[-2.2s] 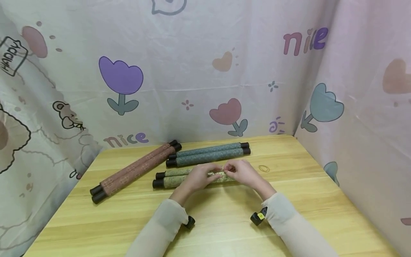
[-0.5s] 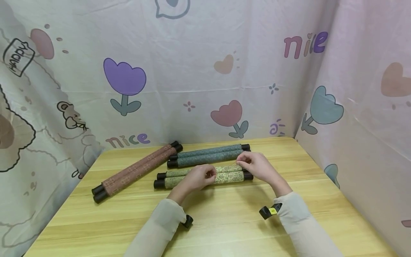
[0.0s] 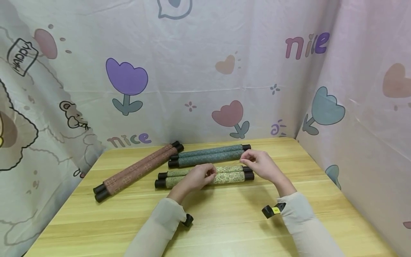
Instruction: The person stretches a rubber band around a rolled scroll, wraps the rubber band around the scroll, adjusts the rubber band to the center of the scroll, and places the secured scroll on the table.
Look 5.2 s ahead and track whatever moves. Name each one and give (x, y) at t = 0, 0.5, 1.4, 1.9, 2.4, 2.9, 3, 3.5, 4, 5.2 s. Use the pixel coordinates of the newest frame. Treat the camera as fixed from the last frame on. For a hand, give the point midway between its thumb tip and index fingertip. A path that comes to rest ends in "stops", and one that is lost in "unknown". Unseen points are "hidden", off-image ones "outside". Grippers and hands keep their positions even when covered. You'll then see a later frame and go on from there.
yellow rubber band: (229, 166) (230, 166) (230, 163) (231, 162) (233, 161) (248, 165) stops
left hand: (212, 177) (213, 175) (215, 173) (217, 170) (217, 164) (217, 154) (218, 152) (222, 149) (217, 156) (212, 151)

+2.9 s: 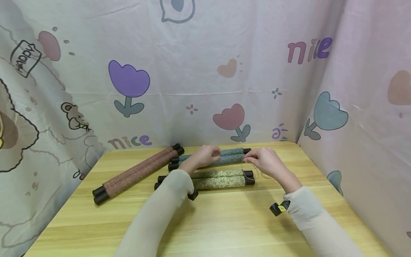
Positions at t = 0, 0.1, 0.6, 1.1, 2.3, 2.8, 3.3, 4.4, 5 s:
blue-green patterned scroll: (211, 159) (211, 159) (211, 159) (211, 157) (212, 154) (207, 156) (202, 162) (205, 179) (205, 193)
yellow rubber band: (249, 169) (248, 168) (250, 168) (248, 170) (249, 170) (250, 167) (248, 165) (249, 175) (252, 189)
left hand: (217, 158) (218, 155) (223, 153) (217, 159) (213, 155) (206, 157) (201, 164) (201, 181) (205, 196)

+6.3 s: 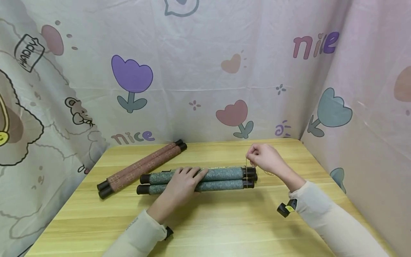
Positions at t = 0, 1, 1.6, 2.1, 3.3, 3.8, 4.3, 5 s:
blue-green patterned scroll: (198, 181) (197, 171) (199, 164) (200, 161) (193, 168) (191, 174) (192, 178) (197, 186)
yellow rubber band: (247, 172) (249, 163) (245, 149) (245, 141) (232, 147) (231, 156) (235, 161) (244, 171)
left hand: (201, 184) (198, 173) (196, 169) (197, 163) (193, 169) (192, 174) (195, 179) (202, 185)
right hand: (244, 158) (248, 154) (253, 148) (251, 150) (246, 153) (243, 157) (242, 160) (241, 164)

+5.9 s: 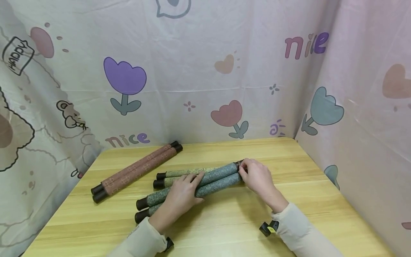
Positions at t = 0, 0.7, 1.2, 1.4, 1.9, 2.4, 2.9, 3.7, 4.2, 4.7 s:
blue-green patterned scroll: (193, 188) (190, 191) (190, 179) (190, 176) (191, 177) (188, 176) (188, 181) (191, 188) (191, 192) (192, 192)
yellow rubber band: (239, 168) (233, 177) (231, 160) (229, 158) (224, 159) (229, 160) (228, 167) (231, 179) (230, 185) (231, 185)
left hand: (200, 188) (202, 187) (195, 178) (193, 175) (193, 175) (193, 175) (194, 180) (196, 188) (196, 193) (197, 195)
right hand: (238, 170) (230, 171) (230, 170) (229, 169) (219, 173) (229, 166) (230, 166) (233, 180) (233, 185) (231, 186)

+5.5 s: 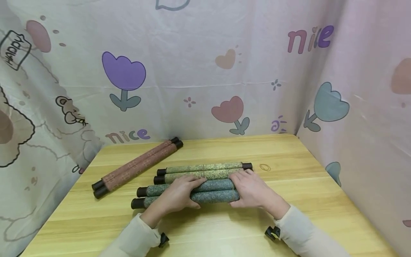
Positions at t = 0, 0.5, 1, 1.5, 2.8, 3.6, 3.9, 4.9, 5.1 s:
blue-green patterned scroll: (195, 193) (197, 190) (207, 181) (214, 180) stops
yellow rubber band: (232, 188) (235, 186) (245, 179) (250, 179) stops
left hand: (199, 195) (200, 191) (189, 184) stops
right hand: (225, 192) (227, 189) (236, 182) (242, 181) (240, 179) (245, 178) stops

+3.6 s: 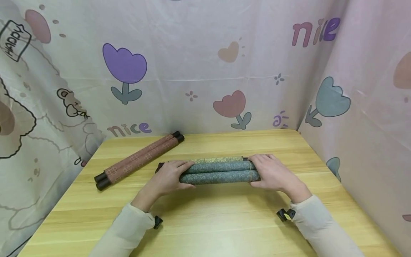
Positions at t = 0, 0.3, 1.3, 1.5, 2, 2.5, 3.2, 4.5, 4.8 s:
right hand: (246, 172) (243, 174) (244, 175) (245, 175) (243, 175) (237, 176) (242, 174) (238, 177) (242, 176)

